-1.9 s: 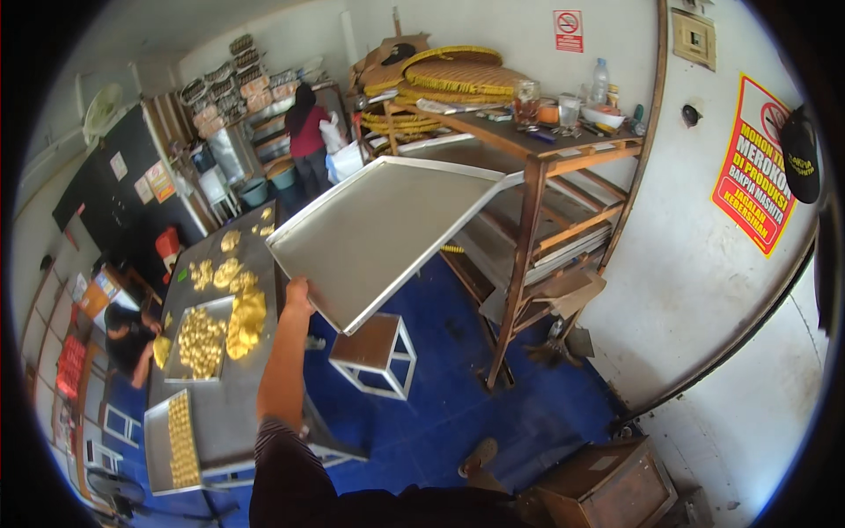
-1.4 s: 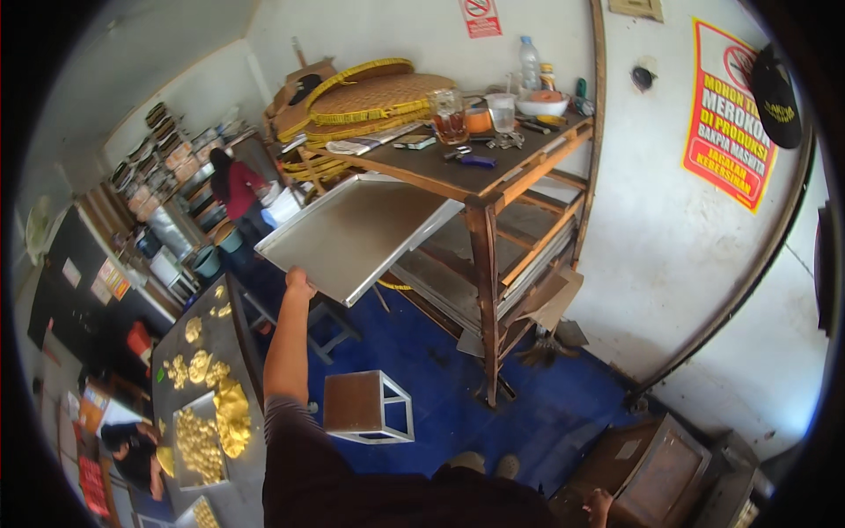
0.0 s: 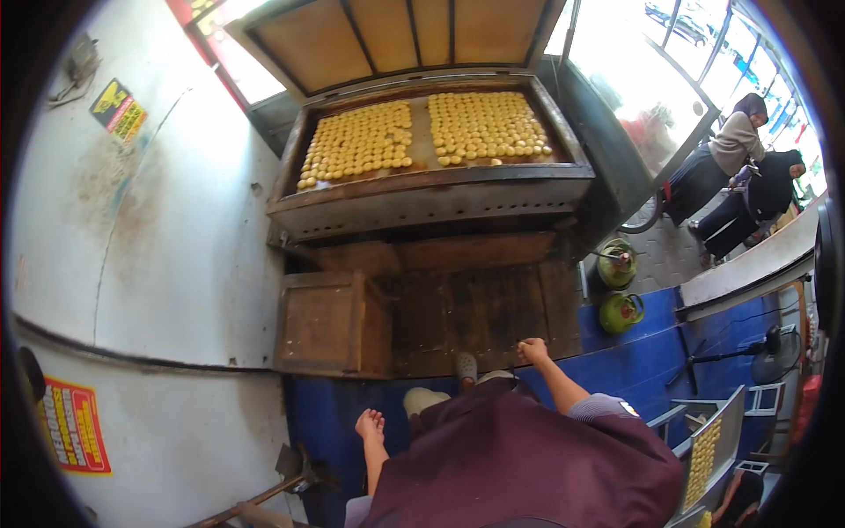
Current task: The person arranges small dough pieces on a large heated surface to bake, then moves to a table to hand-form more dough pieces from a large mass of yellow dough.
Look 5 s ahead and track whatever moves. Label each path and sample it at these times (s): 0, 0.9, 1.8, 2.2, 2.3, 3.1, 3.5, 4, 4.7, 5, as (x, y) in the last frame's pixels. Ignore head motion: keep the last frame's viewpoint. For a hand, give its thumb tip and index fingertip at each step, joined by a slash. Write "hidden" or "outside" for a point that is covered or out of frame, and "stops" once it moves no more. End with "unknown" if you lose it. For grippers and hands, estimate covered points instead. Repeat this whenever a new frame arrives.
left hand: (366, 409)/(368, 407) (343, 318)/(346, 320) (416, 349)/(418, 354) (410, 331)/(412, 337) (428, 338)/(427, 344) (425, 337)/(426, 346) (426, 349)/(428, 358) (421, 338)/(423, 345) (466, 351)/(474, 358) (459, 349)/(462, 359)
right hand: (520, 344)/(517, 344) (510, 163)/(513, 162) (510, 160)/(506, 155) (509, 162)/(515, 158) (506, 160)/(512, 156) (520, 137)/(526, 127) unknown

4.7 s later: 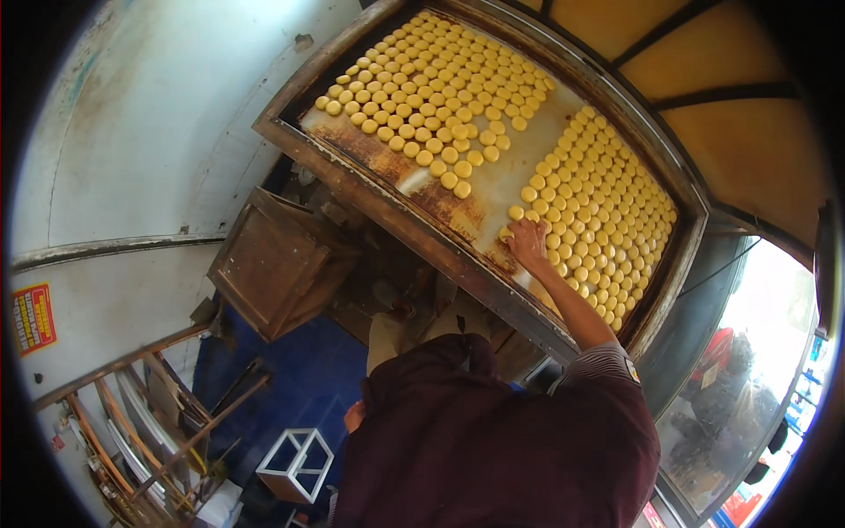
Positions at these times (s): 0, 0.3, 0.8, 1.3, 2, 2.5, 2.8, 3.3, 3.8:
left hand: (360, 400)/(366, 402) (356, 395)/(355, 397) (327, 388)/(326, 387) (306, 380)/(310, 380) (288, 366)/(292, 368) (287, 348)/(290, 351) (287, 342)/(291, 345) (294, 352)/(299, 354) (314, 385)/(319, 385)
right hand: (508, 241)/(510, 230) (472, 148)/(470, 133) (488, 129)/(496, 118) (491, 152)/(499, 141) (529, 97)/(547, 90) (533, 100)/(547, 97) (508, 100)/(522, 85) (406, 113)/(413, 88) (347, 95)/(343, 74)

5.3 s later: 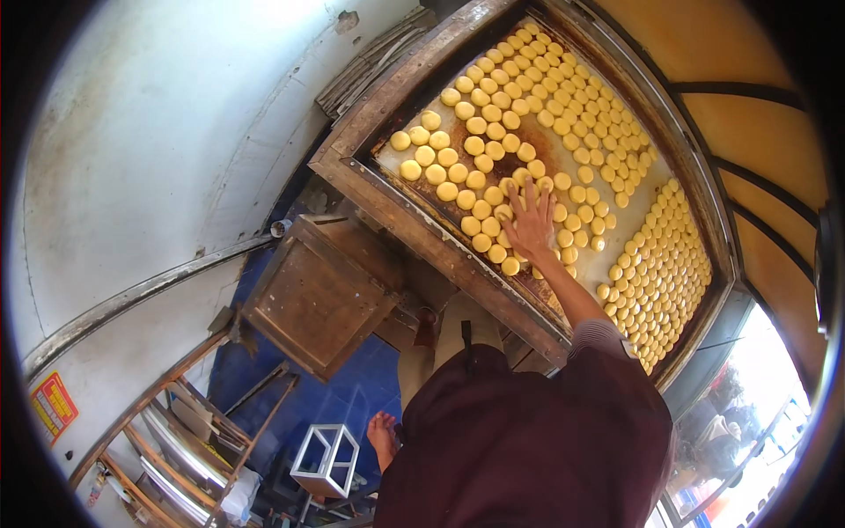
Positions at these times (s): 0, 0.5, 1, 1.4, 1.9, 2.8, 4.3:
left hand: (378, 415)/(381, 412) (373, 412)/(375, 411) (377, 417)/(379, 417) (358, 404)/(361, 403) (362, 404)/(365, 403) (358, 396)/(359, 396) (361, 371)/(360, 373)
right hand: (504, 212)/(512, 181) (446, 191)/(439, 161) (455, 122)/(454, 95) (491, 101)/(493, 87) (571, 174)/(585, 154) (616, 257)/(633, 246) (587, 180)/(594, 158)

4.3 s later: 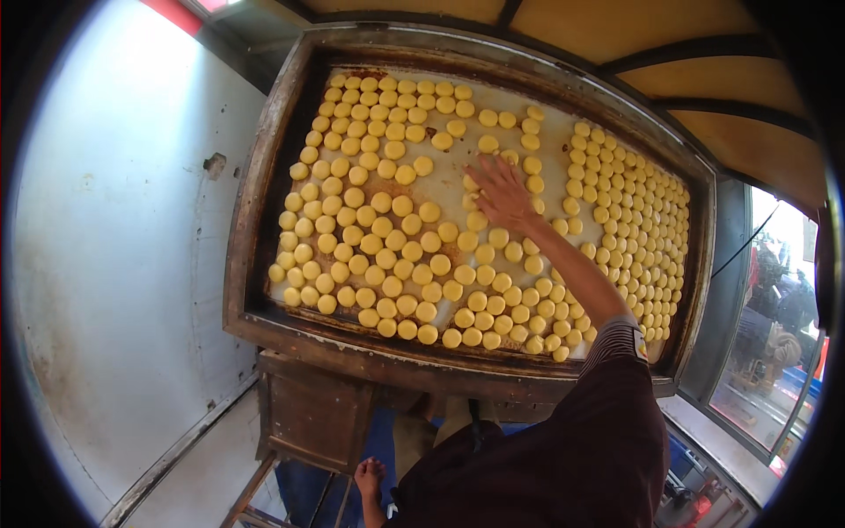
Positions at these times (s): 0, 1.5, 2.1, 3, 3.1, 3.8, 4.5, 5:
left hand: (370, 459)/(373, 460) (374, 467)/(376, 466) (380, 471)/(382, 470) (382, 472)/(385, 472) stops
right hand: (478, 190)/(472, 163) (538, 155)/(542, 148) (484, 144)/(475, 126) (449, 96)/(435, 76) (446, 97)/(433, 75) (459, 123)/(443, 117) (399, 106)/(393, 94) (402, 139)/(401, 115)

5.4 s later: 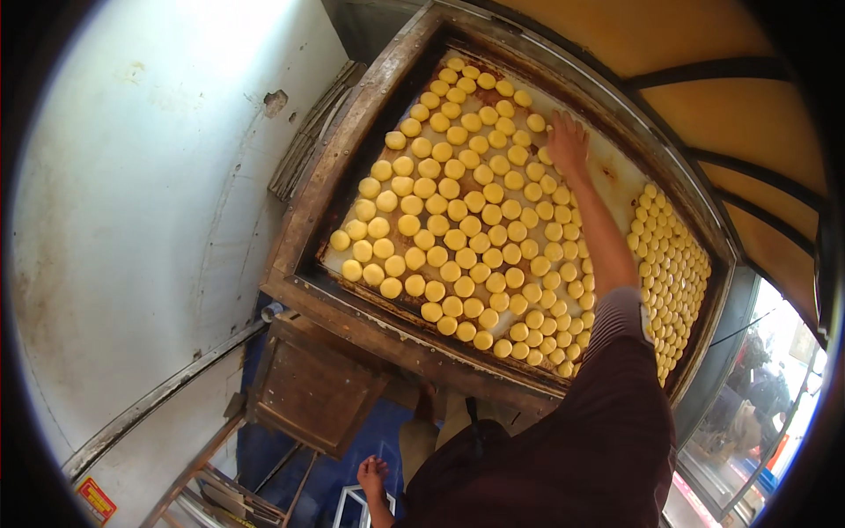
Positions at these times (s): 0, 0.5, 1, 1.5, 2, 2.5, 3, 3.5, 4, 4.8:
left hand: (372, 459)/(374, 458) (364, 446)/(365, 444) (364, 435)/(365, 433) (381, 446)/(381, 442) (414, 485)/(411, 482) (433, 470)/(431, 466) (445, 480)/(444, 478) (448, 486)/(446, 485) (450, 482)/(447, 481) (460, 483)/(458, 483)
right hand: (546, 133)/(550, 114) (629, 195)/(633, 194) (638, 296)/(652, 284) (617, 338)/(629, 319) (638, 351)/(652, 335) (606, 364)/(613, 343) (655, 336)/(666, 321) (674, 299)/(686, 287) (657, 280)/(669, 264) (650, 240)/(664, 224)

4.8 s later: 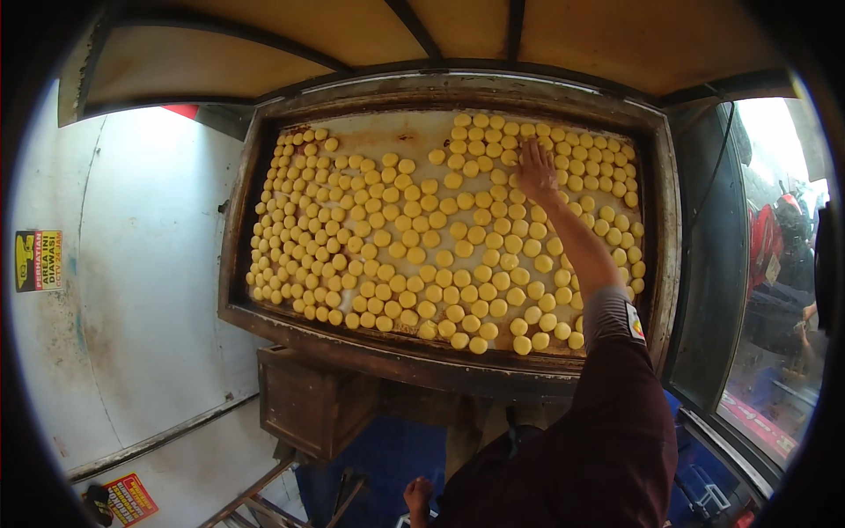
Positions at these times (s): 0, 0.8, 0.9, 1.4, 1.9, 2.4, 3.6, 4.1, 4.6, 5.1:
left hand: (419, 479)/(421, 479) (421, 483)/(424, 482) (421, 482)/(424, 481) (415, 475)/(419, 475) (414, 470)/(417, 470) (416, 469)/(418, 469) (427, 493)/(432, 491) (388, 485)/(394, 482) (358, 481)/(364, 480) (327, 478)/(333, 477)
right hand: (514, 165)/(524, 139) (476, 192)/(479, 167) (469, 192)/(469, 166) (457, 166)/(457, 145) (573, 166)/(580, 149) (600, 174)/(610, 158) (428, 284)/(424, 265) (322, 255)/(316, 235) (286, 267)/(275, 250) (320, 147)/(318, 133)

